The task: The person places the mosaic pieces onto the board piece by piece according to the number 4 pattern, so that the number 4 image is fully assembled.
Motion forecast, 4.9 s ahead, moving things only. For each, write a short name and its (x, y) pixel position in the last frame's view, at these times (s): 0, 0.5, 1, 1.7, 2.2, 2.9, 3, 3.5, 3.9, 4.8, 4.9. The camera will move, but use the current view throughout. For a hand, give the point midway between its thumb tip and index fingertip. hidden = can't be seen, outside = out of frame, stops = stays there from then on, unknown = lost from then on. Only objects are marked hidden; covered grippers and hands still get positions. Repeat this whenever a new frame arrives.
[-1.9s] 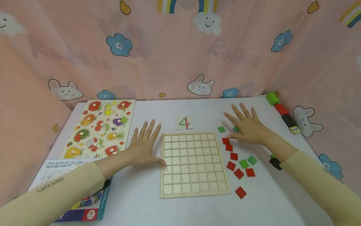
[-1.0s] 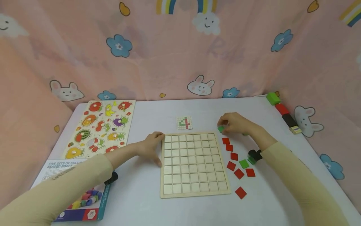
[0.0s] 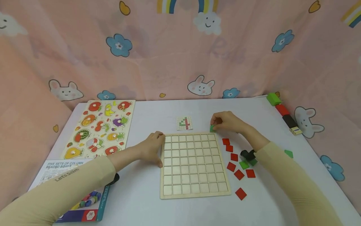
green square tile: (212, 129) (198, 137) stops
green square tile: (237, 129) (237, 129) (237, 129) (237, 129) (236, 129) (196, 139) (192, 142) (190, 145) stops
green square tile: (246, 134) (246, 134) (246, 134) (246, 134) (246, 134) (246, 134) (246, 134) (246, 134) (240, 133) (229, 133) (218, 135)
right hand: (213, 128) (198, 135) (197, 138) (231, 127) (236, 131) (196, 138) (193, 141) (190, 145) (222, 130) (231, 132) (220, 135)

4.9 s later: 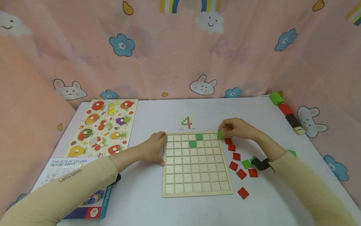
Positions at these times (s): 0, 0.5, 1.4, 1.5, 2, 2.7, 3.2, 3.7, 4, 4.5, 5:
green square tile: (220, 134) (187, 151) stops
green square tile: (246, 164) (246, 164) (246, 164) (246, 164) (246, 164) (245, 157) (202, 149) (178, 159) stops
right hand: (222, 134) (187, 150) (204, 147) (215, 145) (253, 153) (247, 158) (203, 149) (179, 158) (179, 158) (226, 138) (253, 158)

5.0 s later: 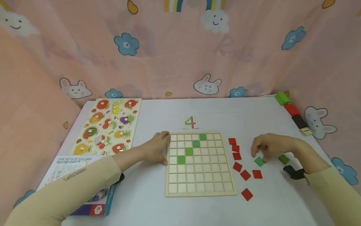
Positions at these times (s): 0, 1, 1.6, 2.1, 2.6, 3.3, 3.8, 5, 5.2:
green square tile: (259, 161) (219, 151) (182, 166) stops
green square tile: (284, 159) (284, 159) (284, 159) (284, 159) (284, 159) (277, 154) (234, 145) (190, 168) (190, 168)
right hand: (258, 159) (221, 150) (183, 165) (189, 155) (258, 139) (279, 155) (234, 145) (191, 169) (192, 162)

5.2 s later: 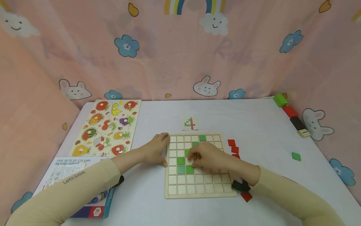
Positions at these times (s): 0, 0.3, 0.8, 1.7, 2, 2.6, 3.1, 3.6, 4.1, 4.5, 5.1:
green square tile: (296, 156) (296, 156) (296, 156) (272, 147) (243, 142) (201, 163) (198, 169) stops
red square tile: (231, 143) (231, 143) (231, 143) (231, 143) (231, 143) (231, 143) (231, 143) (231, 143) (231, 143) (230, 142) (206, 143)
right hand: (192, 164) (214, 144) (274, 140) (272, 147) (244, 142) (203, 161) (198, 168) (208, 148) (231, 141) (232, 141) (207, 142)

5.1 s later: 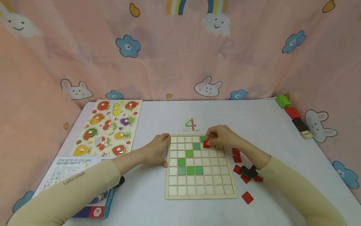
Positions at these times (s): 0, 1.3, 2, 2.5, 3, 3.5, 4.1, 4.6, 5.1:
red square tile: (236, 151) (236, 151) (228, 141) (206, 151) stops
red square tile: (237, 159) (237, 159) (237, 159) (237, 159) (237, 159) (237, 159) (236, 151) (212, 153) (206, 161)
right hand: (208, 143) (237, 150) (229, 141) (207, 150) (208, 151) (231, 151) (237, 152) (212, 152) (207, 161)

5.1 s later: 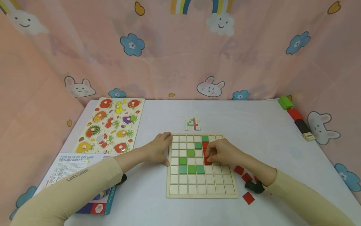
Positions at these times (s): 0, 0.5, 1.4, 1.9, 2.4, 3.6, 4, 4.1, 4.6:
red square tile: (239, 170) (239, 170) (237, 166) (210, 166) (209, 170) stops
red square tile: (246, 178) (246, 178) (246, 178) (246, 178) (246, 178) (242, 170) (241, 159) (229, 160) (210, 178)
right hand: (208, 160) (220, 160) (239, 166) (212, 164) (212, 168) (240, 169) (239, 164) (229, 163) (212, 177)

